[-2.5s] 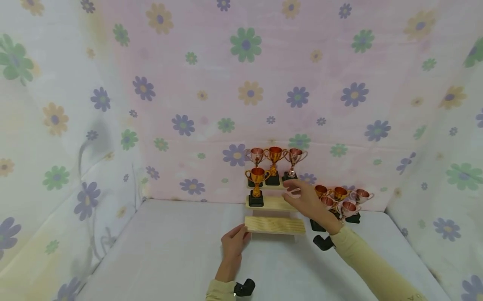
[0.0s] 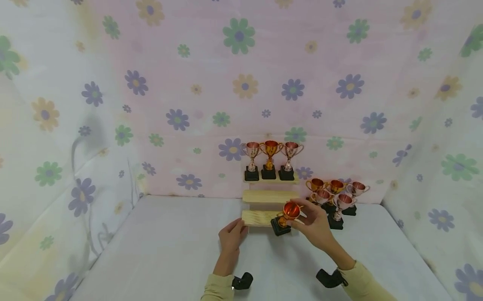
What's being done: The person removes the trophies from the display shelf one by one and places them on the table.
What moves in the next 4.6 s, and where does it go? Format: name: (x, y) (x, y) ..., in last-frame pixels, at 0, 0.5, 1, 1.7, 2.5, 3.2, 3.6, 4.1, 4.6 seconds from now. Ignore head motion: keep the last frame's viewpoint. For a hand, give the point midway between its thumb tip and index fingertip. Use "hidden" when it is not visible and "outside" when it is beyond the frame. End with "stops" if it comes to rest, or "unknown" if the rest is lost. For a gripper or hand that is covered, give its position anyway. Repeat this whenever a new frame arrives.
small gold trophy: (287, 217) (314, 237) (344, 245) (367, 224) (363, 217) stops
left hand: (238, 220) (238, 220) (238, 220) (237, 219) (237, 220) (237, 220) (238, 220) (232, 218) (230, 184)
right hand: (284, 211) (313, 230) (341, 237) (364, 213) (361, 206) (361, 206) (360, 212) (352, 236) (303, 237)

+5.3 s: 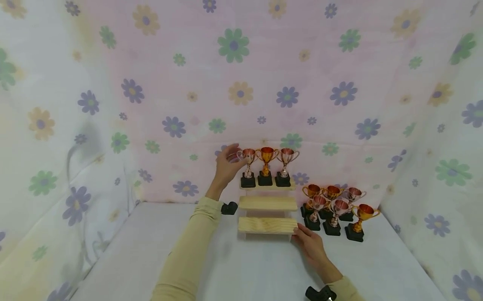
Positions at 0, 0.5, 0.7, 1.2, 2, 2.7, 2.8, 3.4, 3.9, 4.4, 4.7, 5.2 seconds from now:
small rose-silver trophy: (248, 166) (248, 167) (246, 169) (231, 184) (227, 192) (226, 192) (227, 192) (232, 189) stops
left hand: (239, 152) (246, 156) (242, 160) (226, 176) (221, 186) (220, 189) (219, 192) (210, 208) (234, 186) (261, 156) (264, 152) (256, 155)

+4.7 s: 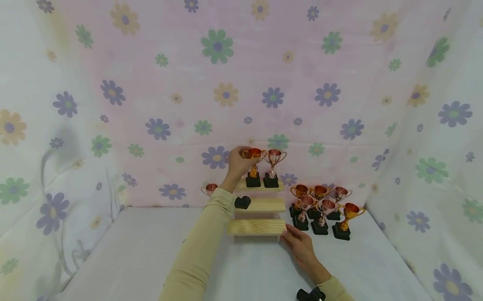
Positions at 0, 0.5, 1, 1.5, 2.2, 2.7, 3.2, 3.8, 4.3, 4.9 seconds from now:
small gold trophy: (254, 167) (246, 168) (217, 184) (188, 202) (192, 201) (193, 200) stops
left hand: (251, 153) (243, 157) (213, 178) (183, 193) (186, 192) (188, 192) (184, 194) (194, 164) (252, 152) (271, 153)

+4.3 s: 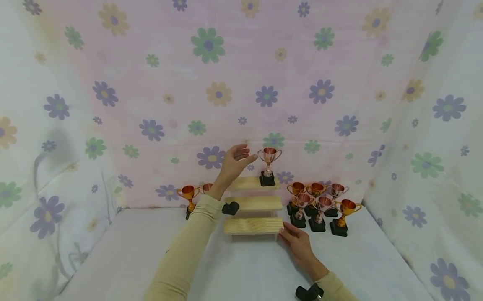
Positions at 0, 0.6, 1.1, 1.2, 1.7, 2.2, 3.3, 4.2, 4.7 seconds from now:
small rose-silver trophy: (269, 166) (269, 166) (272, 163) (275, 163) (267, 168) (243, 189) (194, 218) (167, 206) (170, 206)
left hand: (247, 151) (266, 151) (273, 154) (274, 154) (267, 161) (241, 181) (189, 208) (162, 194) (163, 194)

